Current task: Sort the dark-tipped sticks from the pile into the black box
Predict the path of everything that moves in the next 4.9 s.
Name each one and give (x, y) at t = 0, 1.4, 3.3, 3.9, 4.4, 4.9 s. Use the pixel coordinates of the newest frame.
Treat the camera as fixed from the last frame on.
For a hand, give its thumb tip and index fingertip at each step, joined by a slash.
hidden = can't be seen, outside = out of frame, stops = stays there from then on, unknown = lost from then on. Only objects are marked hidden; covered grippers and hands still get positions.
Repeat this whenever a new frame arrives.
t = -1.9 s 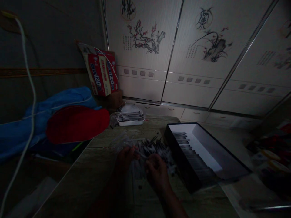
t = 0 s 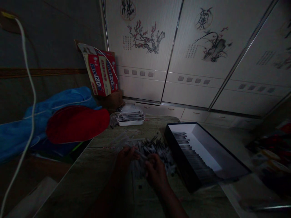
translucent pen barrel: (142, 156) (161, 158) hidden hidden hidden hidden
thin dark-tipped refill stick: hidden hidden hidden hidden (183, 137) (170, 141)
left hand: (136, 147)/(137, 150) (117, 144)/(121, 150) (129, 149)/(130, 146) (129, 149)/(130, 146) (129, 149)/(130, 146) (131, 149)/(132, 145)
right hand: (147, 161)/(146, 161) (160, 155)/(158, 157) unknown

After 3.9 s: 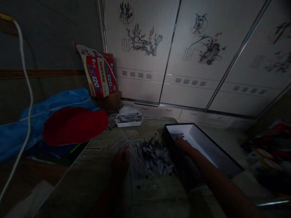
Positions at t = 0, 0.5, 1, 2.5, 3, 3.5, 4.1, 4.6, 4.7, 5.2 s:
translucent pen barrel: hidden hidden hidden (136, 167) (138, 174) (145, 184) (151, 154) (142, 154) (141, 153) (139, 158)
thin dark-tipped refill stick: hidden (180, 137) (168, 141) hidden hidden hidden hidden hidden hidden hidden
right hand: (177, 147)/(174, 144) (182, 141)/(180, 141) (170, 139)/(172, 139) (142, 174)/(136, 187) (143, 179)/(141, 193) (146, 186)/(144, 189) (155, 155)/(153, 158) (148, 157)/(148, 157) (150, 157)/(150, 157) (149, 159)/(147, 171)

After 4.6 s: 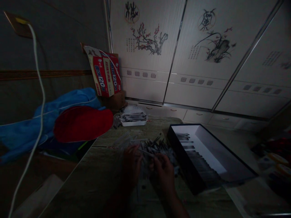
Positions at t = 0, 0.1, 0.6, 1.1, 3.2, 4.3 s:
translucent pen barrel: (147, 153) (147, 152) (144, 157) (144, 159) (144, 158) (159, 156)
left hand: (139, 156)/(139, 148) (139, 154)/(136, 150) (139, 150)/(139, 153) (138, 150)/(139, 154) (138, 151)/(139, 155) (129, 148)/(131, 151)
right hand: (154, 157)/(154, 157) (155, 157)/(155, 157) (155, 159)/(152, 171) (151, 162)/(150, 169) (151, 163)/(150, 165) (160, 157)/(158, 160)

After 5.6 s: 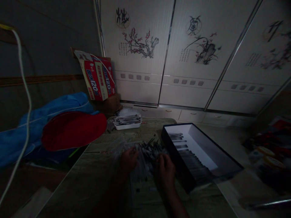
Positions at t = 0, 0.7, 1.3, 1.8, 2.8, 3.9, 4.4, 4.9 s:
translucent pen barrel: hidden (124, 158) (126, 163) (125, 162) (124, 160) (129, 173) (133, 177) hidden
thin dark-tipped refill stick: hidden hidden hidden (171, 134) (138, 161) hidden hidden hidden
right hand: (161, 156)/(158, 157) (160, 157)/(156, 157) (175, 133)/(174, 132) (170, 139)/(170, 137) (140, 162)/(143, 162) (129, 181)/(127, 189) (134, 170)/(129, 188) (132, 187)/(132, 190)

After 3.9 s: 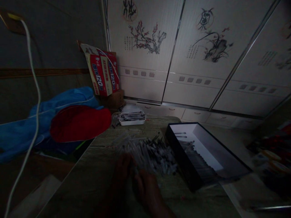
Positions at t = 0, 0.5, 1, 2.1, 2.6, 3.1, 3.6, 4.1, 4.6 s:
translucent pen barrel: (135, 168) (138, 173) hidden (143, 158) (140, 161) stops
left hand: (131, 154)/(133, 163) (130, 153)/(133, 160) (126, 152)/(127, 159) (132, 157)/(132, 146) (132, 152)/(133, 155) stops
right hand: (135, 176)/(132, 183) (140, 165)/(135, 182) (138, 182)/(136, 185) (147, 160)/(146, 165) (149, 161)/(146, 173) (145, 165)/(144, 169) (146, 165)/(146, 169) (145, 166)/(145, 165) (147, 165)/(145, 171)

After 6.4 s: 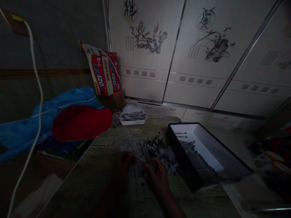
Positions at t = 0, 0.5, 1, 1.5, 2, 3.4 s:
translucent pen barrel: (140, 159) (156, 158) hidden hidden hidden hidden
left hand: (133, 152)/(133, 156) (118, 148)/(123, 150) unknown
right hand: (146, 164)/(147, 163) (155, 159)/(154, 162) (153, 160)/(152, 161) (167, 154)/(165, 153) (165, 154)/(162, 154) (187, 132)/(186, 130)

